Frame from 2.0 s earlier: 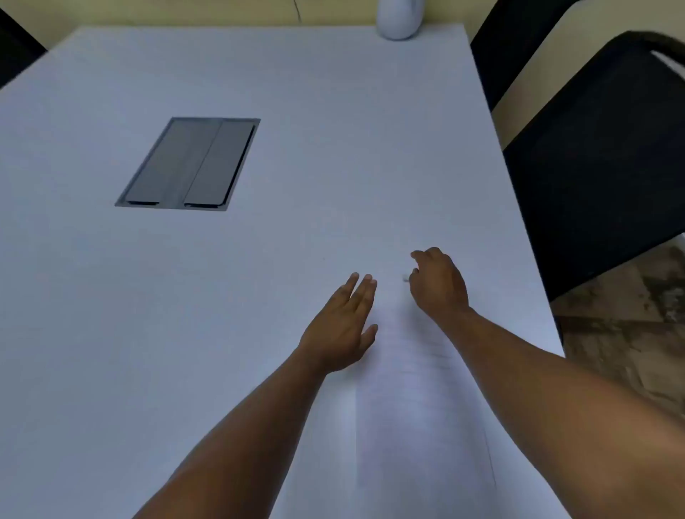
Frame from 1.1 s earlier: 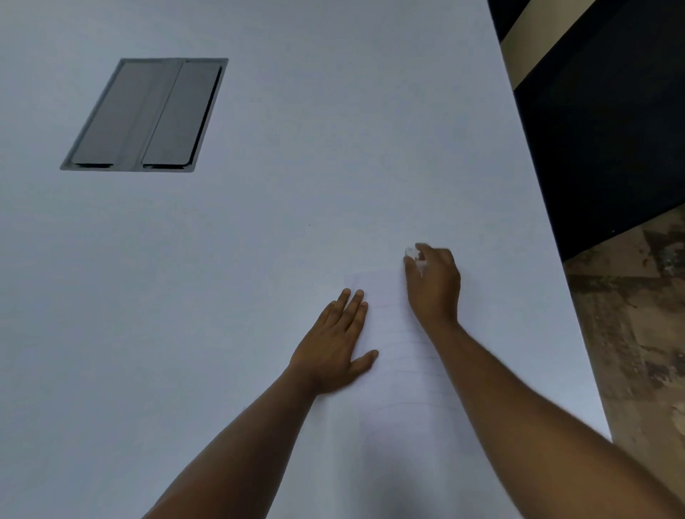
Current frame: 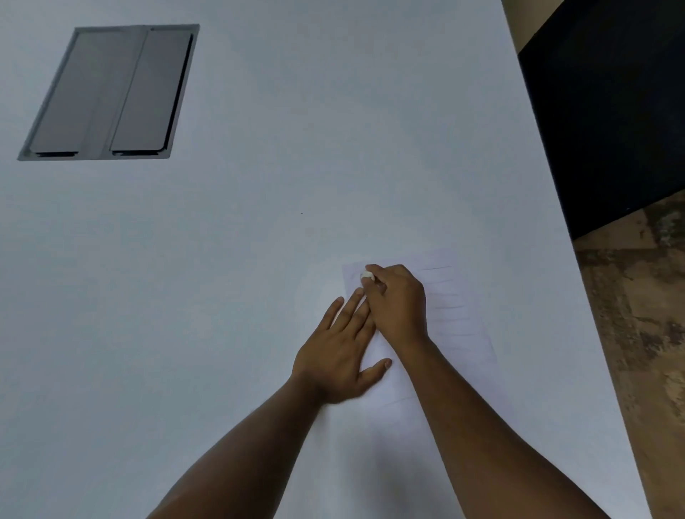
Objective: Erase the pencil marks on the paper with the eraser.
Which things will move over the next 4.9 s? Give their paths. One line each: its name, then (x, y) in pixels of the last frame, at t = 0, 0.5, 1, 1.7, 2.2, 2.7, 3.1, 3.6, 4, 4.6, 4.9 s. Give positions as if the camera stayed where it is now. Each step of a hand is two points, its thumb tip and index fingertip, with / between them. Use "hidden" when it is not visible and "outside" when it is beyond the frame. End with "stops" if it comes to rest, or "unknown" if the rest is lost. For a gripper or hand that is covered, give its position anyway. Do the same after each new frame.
small white eraser: (367, 276) (375, 263) (390, 266) (361, 282) (374, 275) (361, 274) (357, 289) (378, 276) (363, 294) (382, 286) (427, 277)
white sheet of paper with pencil lines: (428, 345) (428, 345) (428, 349) (424, 350) (420, 351) (420, 357) (423, 358) (424, 358) (417, 357) stops
left hand: (388, 352)/(379, 300) (386, 353)/(375, 301) (385, 353)/(373, 301) (365, 321)/(347, 270) (367, 322)/(347, 270) (366, 325)/(342, 267) (365, 326)/(348, 270) (369, 326)/(345, 270) (368, 330)/(355, 274) stops
right hand: (370, 275)/(370, 265) (379, 264)/(379, 256) (391, 267)/(395, 261) (358, 279)/(362, 275) (377, 275)/(376, 279) (363, 272)/(366, 270) (359, 289)/(362, 279) (382, 275)/(378, 276) (364, 293)/(365, 292) (388, 290)/(385, 295) (432, 284)/(427, 285)

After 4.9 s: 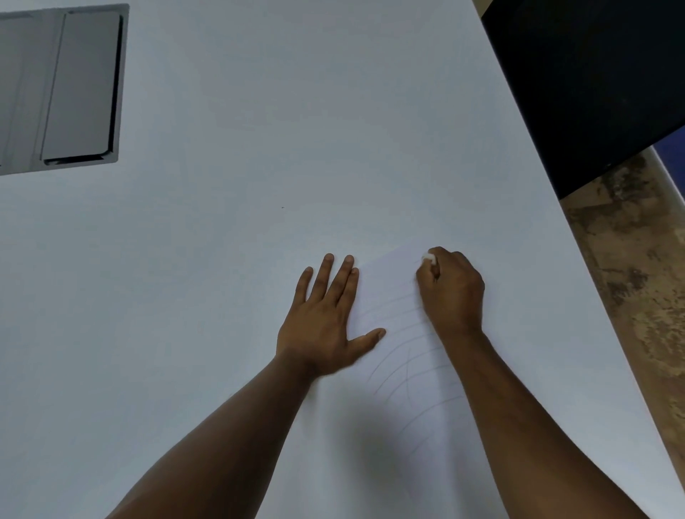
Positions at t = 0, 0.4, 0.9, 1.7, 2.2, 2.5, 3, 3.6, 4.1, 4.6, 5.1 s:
small white eraser: (428, 258) (424, 257) (363, 282) (367, 277) (364, 284) (400, 254) (392, 254) (368, 278) (403, 277) (356, 300) (335, 312)
white sheet of paper with pencil lines: (433, 348) (433, 348) (433, 348) (435, 346) (435, 346) (436, 347) (420, 350) stops
left hand: (379, 323)/(352, 263) (379, 323)/(352, 264) (378, 325)/(350, 265) (379, 324)/(350, 265) (377, 322)/(350, 265) (379, 323)/(349, 262) (379, 322)/(348, 261) (378, 321)/(349, 264) (378, 320)/(348, 261) (363, 334)/(320, 280) (351, 333)/(319, 282)
right hand: (434, 265)/(429, 266) (431, 262)/(427, 266) (364, 281)/(362, 284) (370, 275)/(367, 278) (367, 282)/(364, 279) (405, 252)/(403, 261) (398, 252)/(396, 260) (373, 276)/(372, 275) (405, 279)/(403, 270) (359, 302)/(356, 308) (337, 313)/(338, 325)

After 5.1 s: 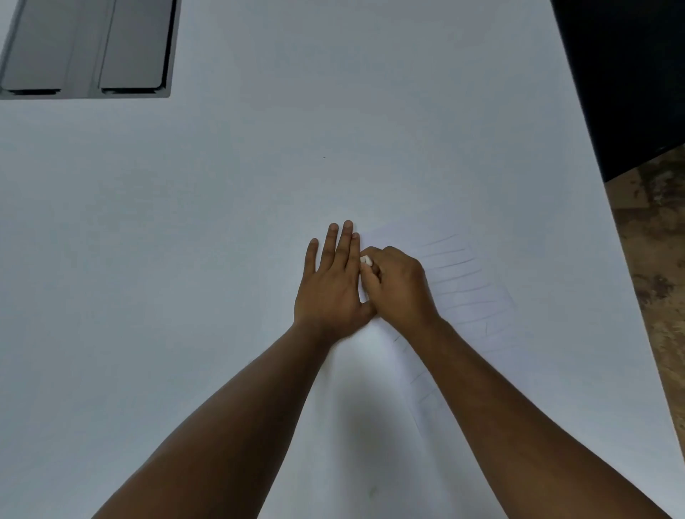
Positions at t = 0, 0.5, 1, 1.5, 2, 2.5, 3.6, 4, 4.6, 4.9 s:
small white eraser: (366, 260) (374, 262) (370, 255) (372, 249) (361, 270) (361, 273) (364, 263) (354, 232) (398, 251) (412, 240)
left hand: (378, 284)/(353, 233) (388, 288)/(352, 232) (388, 290)/(352, 232) (388, 288)/(351, 233) (390, 327)/(380, 294) stops
right hand: (369, 261)/(368, 274) (378, 260)/(375, 271) (371, 252)/(369, 257) (373, 245)/(369, 246) (363, 269)/(356, 268) (365, 273)/(356, 268) (370, 264)/(362, 259) (362, 231)/(357, 231) (402, 250)/(398, 247) (418, 241)/(414, 249)

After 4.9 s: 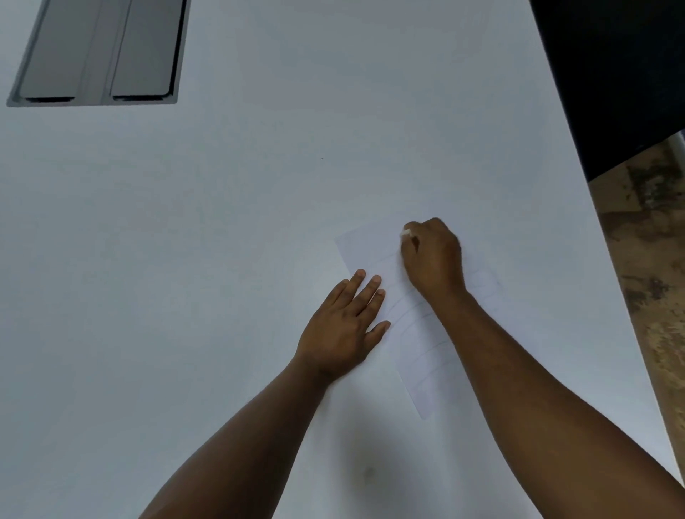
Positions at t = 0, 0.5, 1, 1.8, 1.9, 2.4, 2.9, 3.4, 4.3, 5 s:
small white eraser: (406, 233) (402, 247) (384, 236) (435, 222) (408, 234) (405, 237) (401, 230) (426, 215) (428, 200) (452, 217)
white sheet of paper with pencil lines: (430, 299) (430, 299) (436, 295) (442, 289) (442, 289) (445, 291) (441, 291) (438, 291) (436, 289) (447, 292)
left hand: (383, 317)/(376, 286) (391, 263)/(376, 222) (398, 270)/(373, 221) (397, 267)/(372, 217) (398, 266)/(373, 217) (396, 267)/(371, 218) (396, 268)/(373, 219) (398, 267)/(372, 217) (396, 266)/(371, 218) (395, 278)/(372, 235)
right hand: (411, 234)/(407, 241) (402, 245)/(402, 249) (383, 235)/(384, 241) (441, 226)/(437, 232) (415, 235)/(413, 236) (413, 237)/(410, 236) (406, 229)/(400, 227) (433, 215)/(429, 221) (437, 207)/(432, 211) (448, 218)/(452, 225)

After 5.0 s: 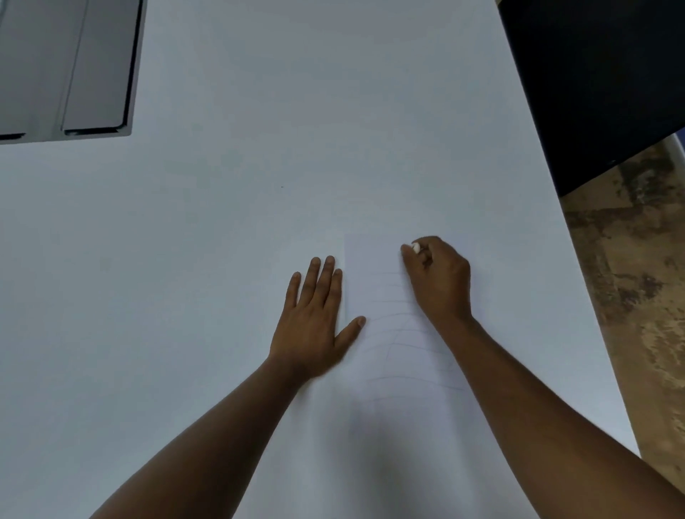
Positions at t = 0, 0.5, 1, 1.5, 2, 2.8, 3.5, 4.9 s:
small white eraser: (415, 247) (341, 295) (338, 260) (336, 260) (340, 263) (331, 291) (341, 301) (367, 258)
white sheet of paper with pencil lines: (413, 325) (389, 343) (383, 343) stops
left hand: (358, 313)/(335, 268) (368, 365)/(350, 314) stops
right hand: (410, 249)/(415, 255) (343, 295)/(340, 295) (339, 262)/(337, 257) (340, 259)/(339, 255) (342, 261)/(345, 259) (331, 291)/(331, 291) (342, 300)/(339, 295) (373, 256)/(376, 256)

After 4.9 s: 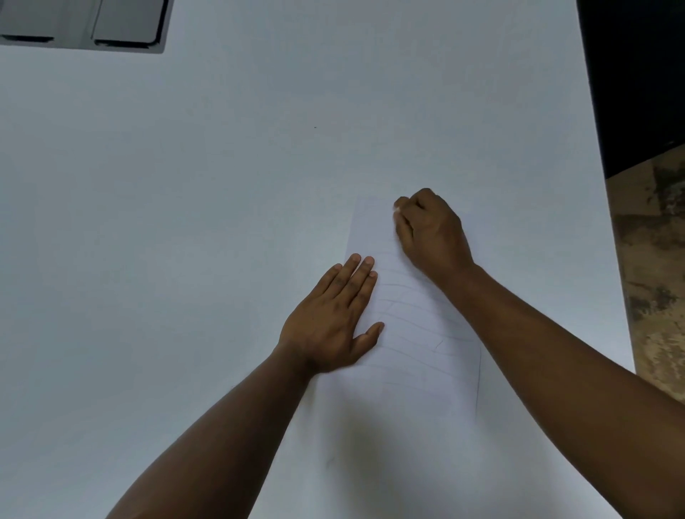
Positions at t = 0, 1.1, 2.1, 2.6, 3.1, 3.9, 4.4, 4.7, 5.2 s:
small white eraser: (397, 210) (411, 209) (425, 233) (409, 259) (409, 256) (427, 249) (451, 252) (400, 260) (399, 257)
white sheet of paper with pencil lines: (412, 291) (412, 291) (412, 291) (412, 291) (432, 295) (440, 302) stops
left hand: (378, 317)/(368, 266) (379, 318)/(370, 267) (380, 318)/(370, 268) (382, 306)/(374, 257) (399, 280)/(396, 225) (402, 279)/(394, 222) (401, 279)/(395, 222) (400, 278)/(392, 222) (400, 280)/(388, 220)
right hand: (404, 207)/(406, 209) (418, 211)/(418, 210) (429, 235)/(430, 235) (411, 260)/(410, 250) (409, 258)/(409, 251) (429, 250)/(429, 244) (452, 251)/(448, 246) (405, 257)/(404, 255) (401, 254)/(400, 256)

